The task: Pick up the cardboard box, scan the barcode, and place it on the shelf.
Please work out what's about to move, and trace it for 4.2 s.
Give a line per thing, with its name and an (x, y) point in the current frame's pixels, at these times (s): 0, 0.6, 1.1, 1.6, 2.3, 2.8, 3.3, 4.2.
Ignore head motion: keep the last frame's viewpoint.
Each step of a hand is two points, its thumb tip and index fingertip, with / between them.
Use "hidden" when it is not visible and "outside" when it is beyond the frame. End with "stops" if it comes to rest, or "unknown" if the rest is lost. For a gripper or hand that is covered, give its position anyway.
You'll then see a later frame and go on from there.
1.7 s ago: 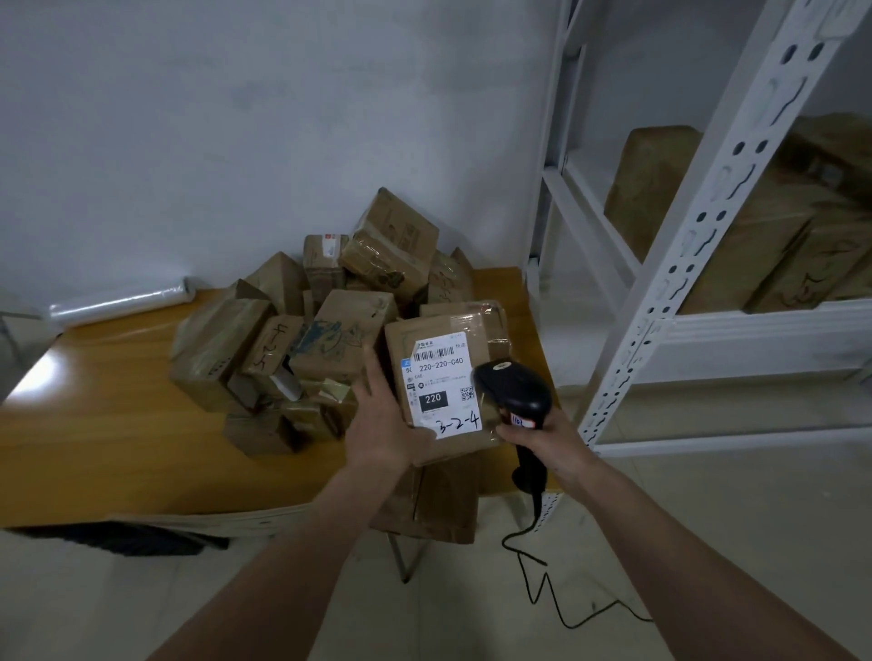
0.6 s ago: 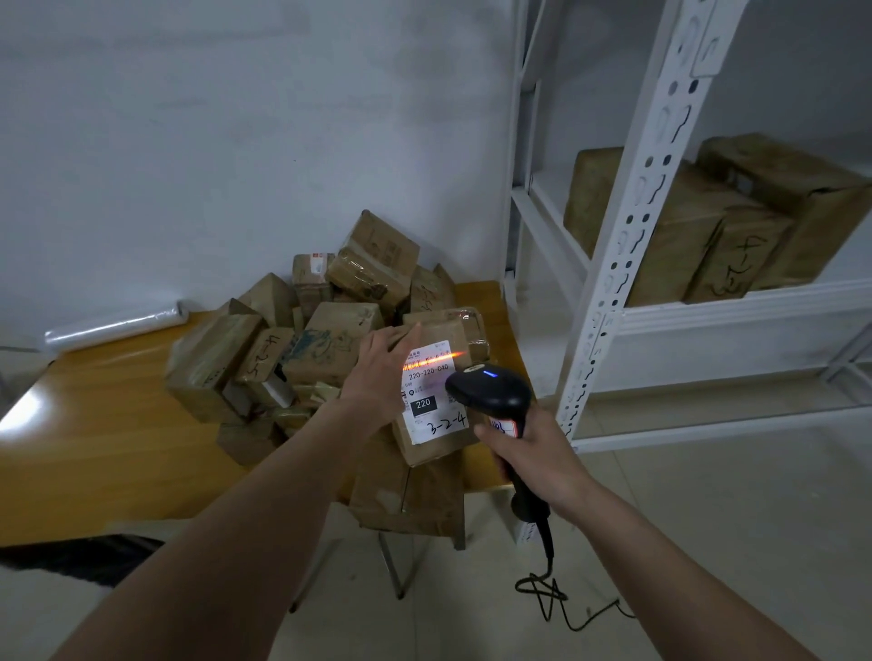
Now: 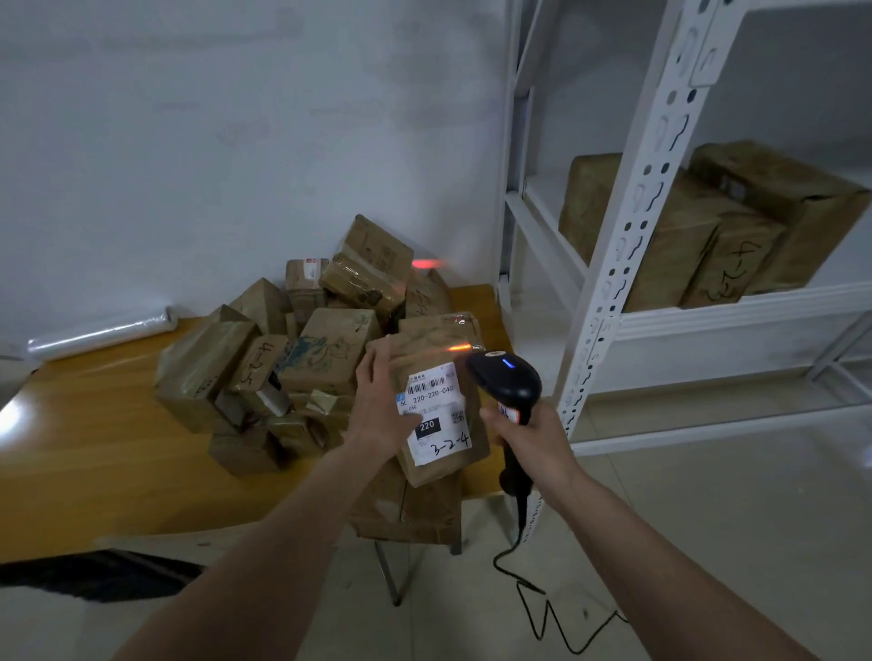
black barcode scanner: (508, 387) (499, 387) (669, 423) outside outside outside outside (785, 293)
cardboard box labeled 3-2-4: (433, 412) (435, 388) (591, 443) outside outside outside outside outside
left hand: (418, 417)/(384, 336) (445, 438)/(408, 383) (602, 474)/(562, 413) outside outside outside outside (722, 323)/(711, 268)
right hand: (479, 407)/(484, 393) (471, 402)/(477, 385) (631, 441)/(633, 442) outside outside outside outside (776, 332)/(793, 336)

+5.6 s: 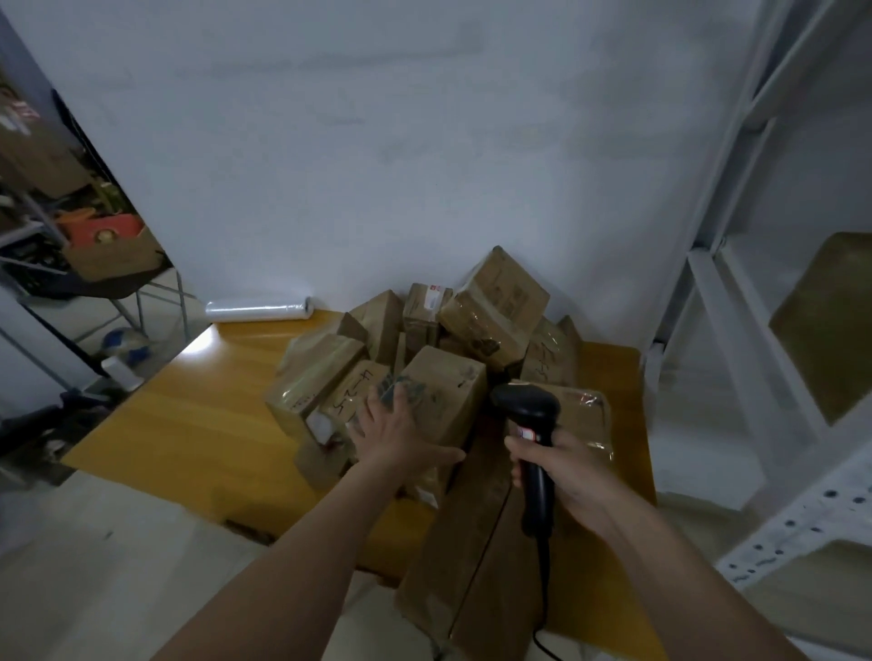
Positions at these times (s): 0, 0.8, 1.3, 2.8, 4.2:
black barcode scanner: (530, 416) (519, 359) (467, 363) (439, 371) hidden
cardboard box labeled 3-2-2: (433, 395) (437, 390) (421, 397) (405, 335) outside
left hand: (460, 450)/(396, 378) (412, 393)/(436, 408) (440, 387)/(406, 372) (382, 351)/(385, 319) outside
right hand: (502, 445)/(505, 439) (484, 374)/(490, 366) (434, 383)/(444, 364) (410, 399)/(420, 381) outside

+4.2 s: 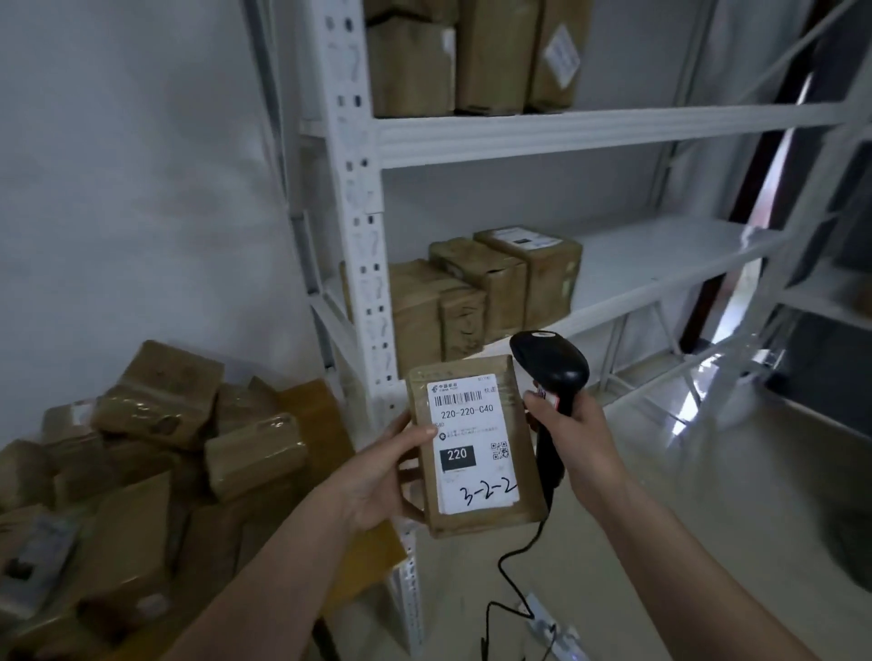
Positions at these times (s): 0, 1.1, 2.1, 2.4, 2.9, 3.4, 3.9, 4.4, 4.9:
black barcode scanner: (552, 371) (770, 32) (666, 26) (640, 41) (658, 45) (580, 199) (356, 391) (256, 440) (215, 414)
cardboard box labeled 3-2-2: (476, 444) (668, 7) (606, 63) (586, 78) (596, 68) (596, 68) hidden hidden hidden
left hand: (449, 440)/(435, 413) (688, 24)/(601, 1) (638, 12)/(597, 8) (621, 29)/(602, 13) (635, 11)/outside (533, 150)/(560, 140) (262, 365)/(279, 356) (139, 489)/(155, 478) (158, 519)/(112, 507)
right hand: (523, 396)/(525, 385) (732, 50)/(728, 49) (645, 36)/(634, 47) (624, 48)/(610, 66) (646, 54)/(630, 62) (586, 219)/(562, 221) (354, 432)/(354, 424) (250, 482)/(254, 472) (214, 460)/(210, 439)

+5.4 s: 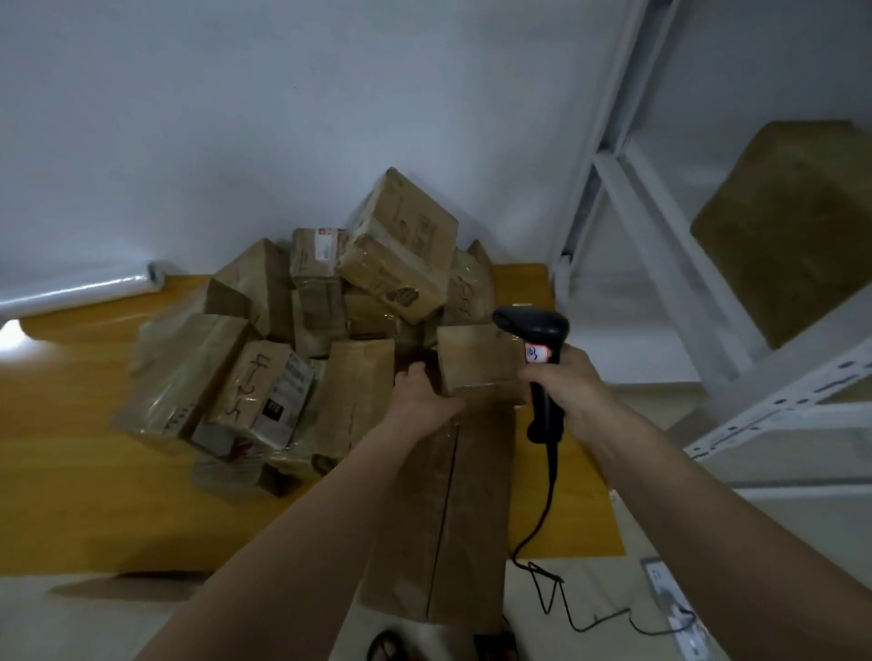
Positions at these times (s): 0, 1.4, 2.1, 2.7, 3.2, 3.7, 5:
black barcode scanner: (537, 335) (533, 364) (544, 384) (518, 388) (492, 391) (508, 378) (456, 393)
small taped box labeled 150: (480, 363) (455, 392) (478, 411) (461, 422) (433, 411) (413, 391) (407, 330)
left hand: (464, 400)/(420, 360) (415, 397)/(396, 362) (451, 389)/(417, 384) (454, 398)/(412, 368) (475, 435)/(397, 379) (405, 435)/(400, 410) (380, 392)/(379, 342)
right hand: (518, 377)/(521, 363) (510, 394)/(508, 382) (519, 413)/(524, 398) (495, 421)/(500, 404) (471, 426)/(467, 407) (486, 400)/(484, 393) (432, 423)/(433, 403)

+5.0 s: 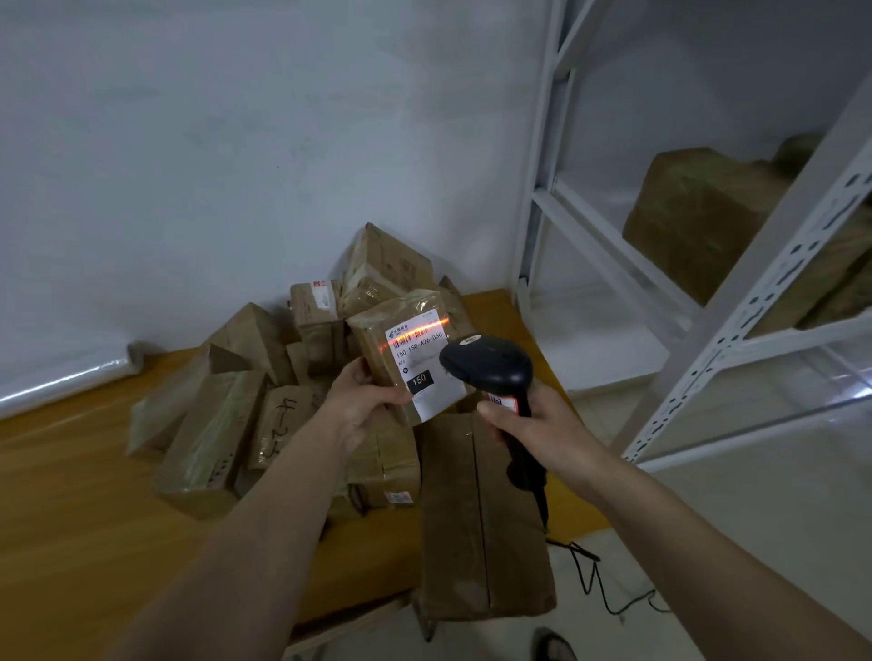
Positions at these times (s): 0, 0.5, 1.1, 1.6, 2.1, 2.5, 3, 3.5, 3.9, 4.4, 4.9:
black barcode scanner: (493, 375) (623, 413) outside outside outside outside outside outside outside outside (660, 453)
small taped box labeled 150: (414, 354) (502, 391) (843, 472) outside outside outside outside outside outside outside hidden
left hand: (413, 402)/(398, 364) (514, 450)/(495, 395) outside outside outside outside outside outside outside (749, 439)/(722, 422) (557, 568)/(531, 543)
right hand: (479, 403)/(476, 387) (601, 446)/(606, 442) outside outside outside outside outside outside outside (868, 437)/(862, 426) (662, 511)/(642, 483)

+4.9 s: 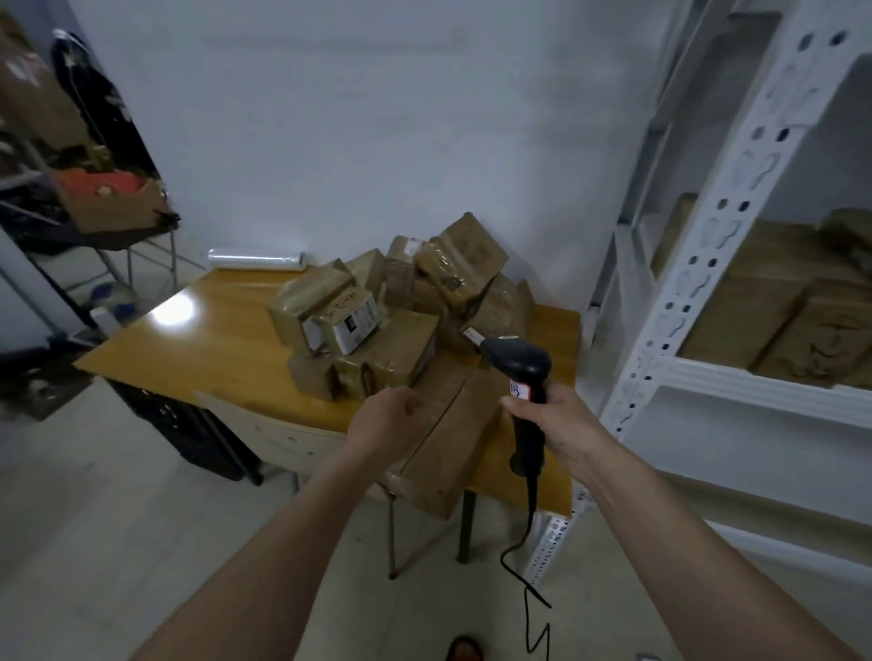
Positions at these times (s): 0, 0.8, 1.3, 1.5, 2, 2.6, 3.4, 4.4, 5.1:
black barcode scanner: (520, 368) (449, 299) (426, 303) (426, 303) (424, 265) (419, 245) (452, 279) outside outside
small cardboard box labeled 070: (347, 319) (353, 296) (354, 300) (355, 301) (382, 262) (388, 244) (433, 263) outside outside
left hand: (424, 412)/(423, 400) (372, 327)/(348, 296) (367, 334)/(347, 307) (361, 328)/(340, 308) (386, 295)/(376, 285) (395, 277)/(389, 268) (437, 301)/(437, 284) (867, 504)/(840, 463) outside
right hand: (498, 399)/(504, 387) (438, 323)/(438, 313) (417, 323)/(418, 318) (415, 324)/(418, 318) (414, 279)/(414, 277) (404, 264)/(405, 247) (432, 296)/(435, 283) outside outside

